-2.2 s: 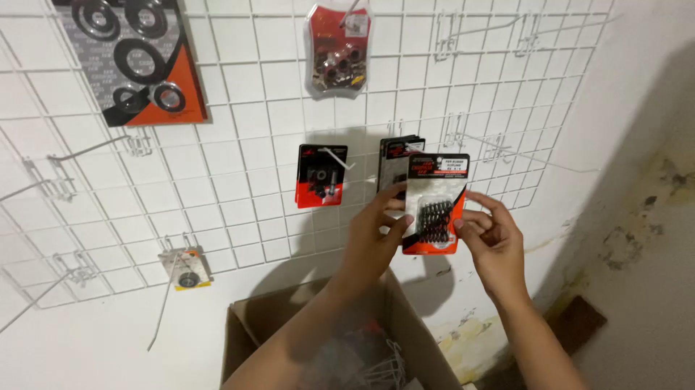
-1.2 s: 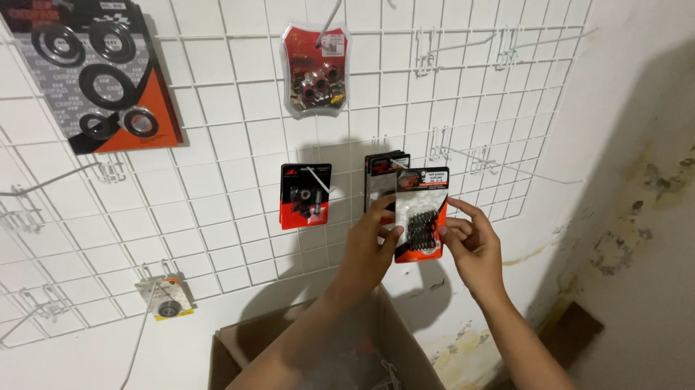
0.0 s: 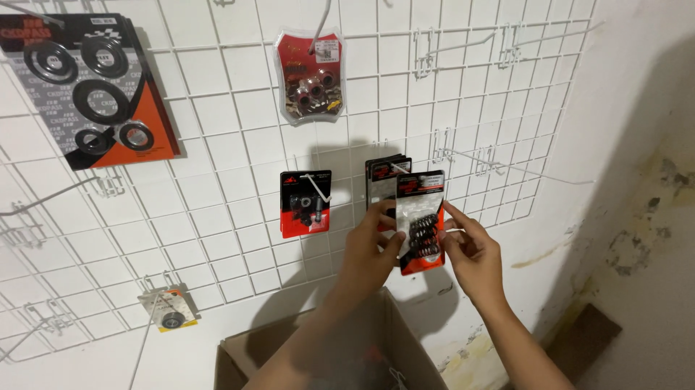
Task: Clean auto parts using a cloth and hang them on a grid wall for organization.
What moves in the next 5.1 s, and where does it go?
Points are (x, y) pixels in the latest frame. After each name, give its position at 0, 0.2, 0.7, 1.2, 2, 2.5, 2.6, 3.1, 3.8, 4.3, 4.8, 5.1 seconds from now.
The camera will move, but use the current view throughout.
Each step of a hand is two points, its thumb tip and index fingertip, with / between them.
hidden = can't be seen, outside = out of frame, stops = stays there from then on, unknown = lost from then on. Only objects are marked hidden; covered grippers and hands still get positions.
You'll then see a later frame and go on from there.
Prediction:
black and orange pack of springs: (420, 222) (417, 224) (407, 204) (405, 202) (386, 217) stops
red ASTA gasket packet: hidden hidden hidden hidden outside (325, 385) outside outside (317, 368) (313, 372) (307, 383) (310, 388)
dark grey and yellow cloth: hidden hidden hidden hidden outside outside outside outside (345, 379) outside outside outside
left hand: (400, 234)/(392, 205) (398, 235)/(390, 208) (389, 217)/(383, 193) (385, 214)/(380, 192) (348, 300)/(350, 285) (309, 381)/(297, 371) outside/(286, 374) outside/(323, 385) (321, 361)/(328, 379) (302, 354)/(318, 349) (267, 352)/(292, 368) (269, 357)/(319, 347)
right hand: (444, 237)/(447, 204) (439, 238)/(441, 206) (423, 218)/(426, 188) (420, 215)/(426, 189) (363, 298)/(362, 297) outside outside (369, 363)/(345, 332) (376, 336)/(372, 329) outside/(300, 381) outside/(287, 378) (309, 382)/(290, 347)

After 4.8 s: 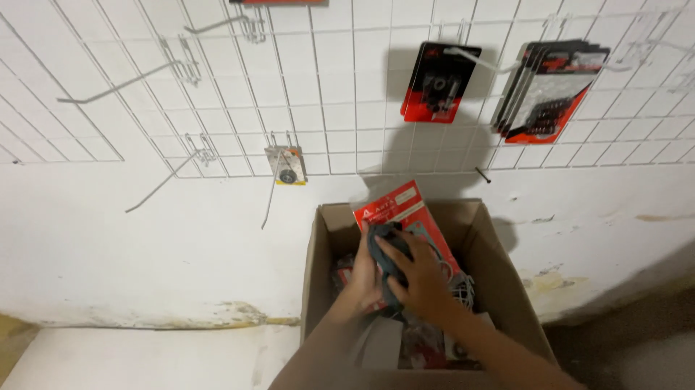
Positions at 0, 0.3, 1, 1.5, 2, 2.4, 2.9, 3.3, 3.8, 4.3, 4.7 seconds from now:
red ASTA gasket packet: (407, 243) (409, 247) (409, 245) (406, 246) (405, 257) (405, 255) (409, 262) (405, 260) (402, 249) (396, 253) (400, 259)
dark grey and yellow cloth: (391, 260) (402, 229) (401, 199) (403, 193) (428, 198) (435, 205) (430, 198) (430, 205) (402, 221) (394, 228) (407, 218)
left hand: (362, 215)/(382, 234) (365, 219)/(408, 225) (376, 223)/(402, 229) (360, 222)/(389, 230) (357, 233)/(397, 232) (358, 227)/(402, 229) (366, 237)/(406, 240) (362, 242)/(400, 242) (352, 240)/(381, 237) (351, 240)/(383, 238) (358, 241)/(392, 236)
right hand: (389, 277)/(377, 240) (394, 250)/(385, 216) (403, 234)/(398, 194) (386, 259)/(383, 223) (410, 230)/(412, 198) (424, 232)/(425, 201) (401, 246)/(408, 205) (409, 252)/(412, 205) (376, 285)/(364, 244) (394, 280)/(383, 235) (402, 270)/(394, 226)

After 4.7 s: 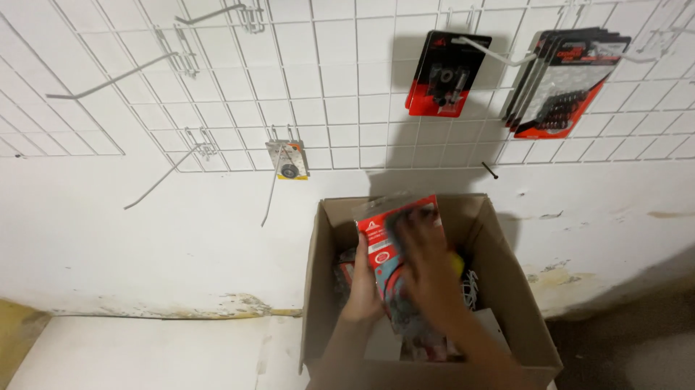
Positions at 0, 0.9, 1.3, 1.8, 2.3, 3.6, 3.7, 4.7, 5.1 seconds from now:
red ASTA gasket packet: (406, 261) (407, 265) (408, 266) (411, 268) (412, 265) (401, 247) (403, 249) (411, 259) (406, 257)
dark grey and yellow cloth: (415, 241) (426, 227) (425, 230) (439, 212) (435, 219) (392, 250) (399, 247) (435, 219) (418, 222)
left hand: (363, 240)/(398, 235) (365, 238)/(398, 240) (367, 237)/(401, 241) (376, 240)/(412, 236) (368, 234)/(403, 234) (356, 242)/(390, 230) (357, 242)/(392, 230) (369, 236)/(407, 234) (365, 238)/(404, 235)
right hand: (407, 271)/(400, 226) (422, 252)/(413, 208) (422, 259)/(414, 215) (435, 240)/(429, 195) (425, 249)/(415, 202) (392, 281)/(376, 236) (397, 280)/(380, 237) (427, 249)/(423, 201) (410, 250)/(403, 204)

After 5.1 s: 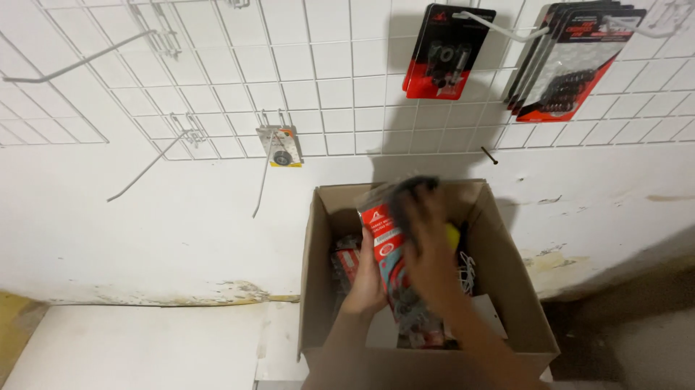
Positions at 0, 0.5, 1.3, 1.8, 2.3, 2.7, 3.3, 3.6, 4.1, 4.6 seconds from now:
red ASTA gasket packet: (404, 247) (396, 231) (404, 232) (402, 237) (401, 233) (392, 231) (377, 232) (405, 234) (404, 236) (408, 239)
dark grey and yellow cloth: (416, 211) (400, 256) (402, 250) (396, 260) (423, 253) (418, 258) (506, 217) (407, 229) (407, 242) (410, 248)
left hand: (361, 228)/(401, 224) (364, 237)/(387, 230) (363, 217)/(396, 224) (350, 219)/(389, 221) (372, 232)/(389, 232) (363, 231)/(387, 228) (355, 233)/(379, 222) (374, 232)/(395, 229) (373, 239)/(397, 234) (367, 235)/(398, 227)
right hand: (408, 241)/(400, 194) (382, 283)/(379, 247) (389, 267)/(384, 235) (380, 284)/(373, 250) (409, 274)/(407, 242) (410, 274)/(405, 243) (552, 201)/(558, 176) (381, 263)/(380, 225) (392, 272)/(400, 229) (393, 279)/(401, 240)

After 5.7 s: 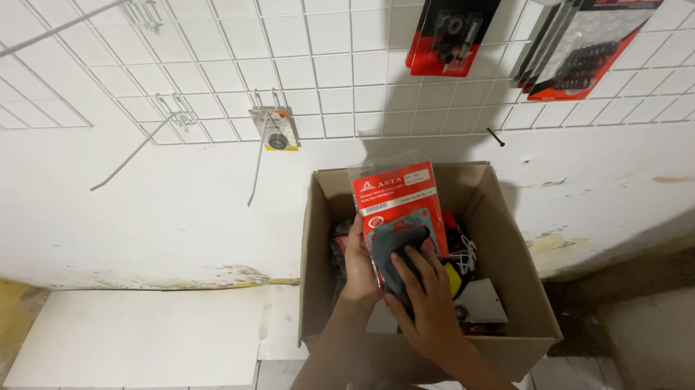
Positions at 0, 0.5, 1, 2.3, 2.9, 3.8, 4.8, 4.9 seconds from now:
red ASTA gasket packet: (402, 225) (396, 223) (393, 225) (408, 240) (401, 232) (399, 228) stops
dark grey and yellow cloth: (404, 260) (431, 256) (444, 250) (431, 181) (433, 186) (437, 222) (414, 188) (425, 186)
left hand: (357, 220)/(385, 213) (353, 218)/(381, 214) (346, 220)/(375, 214) (379, 223)/(409, 217) (358, 218)/(400, 212) (351, 213)/(398, 211) (356, 219)/(396, 217) (355, 213)/(399, 213)
right hand: (386, 297)/(393, 258) (415, 284)/(425, 247) (428, 276)/(440, 241) (415, 206)/(417, 170) (416, 211)/(418, 176) (426, 243)/(425, 209) (395, 212)/(391, 179) (407, 210)/(406, 177)

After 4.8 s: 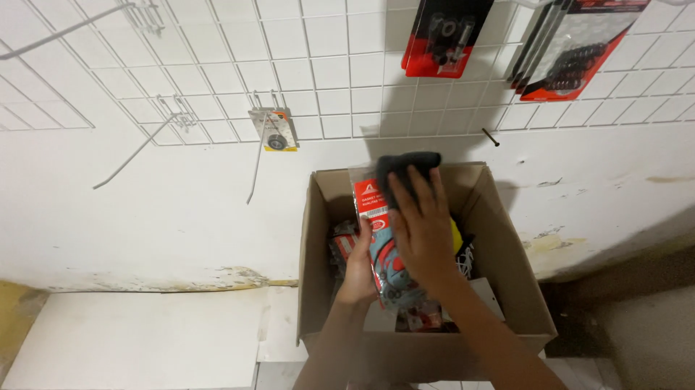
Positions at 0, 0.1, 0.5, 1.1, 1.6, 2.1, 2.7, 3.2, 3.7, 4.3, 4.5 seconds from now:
red ASTA gasket packet: (395, 233) (393, 233) (389, 221) (399, 224) (400, 225) (386, 222) (388, 218) (389, 214) (406, 224) (403, 236) (409, 229)
dark grey and yellow cloth: (410, 188) (422, 186) (425, 230) (380, 199) (387, 195) (440, 231) (447, 233) (399, 248) (389, 220) (424, 185) (401, 192)
left hand: (354, 219)/(394, 217) (353, 213)/(396, 214) (340, 220)/(377, 213) (346, 228)/(382, 209) (358, 217)/(387, 201) (337, 222)/(377, 212) (337, 222)/(378, 206) (333, 225)/(370, 209) (350, 227)/(384, 210) (377, 220)/(406, 213) (363, 215)/(401, 207)
right hand: (392, 212)/(388, 180) (404, 210)/(403, 177) (410, 258)/(411, 224) (365, 226)/(359, 193) (371, 220)/(363, 185) (429, 249)/(429, 219) (437, 251)/(441, 219) (387, 287)/(381, 254) (374, 247)/(365, 213) (413, 200)/(405, 169) (385, 215)/(376, 183)

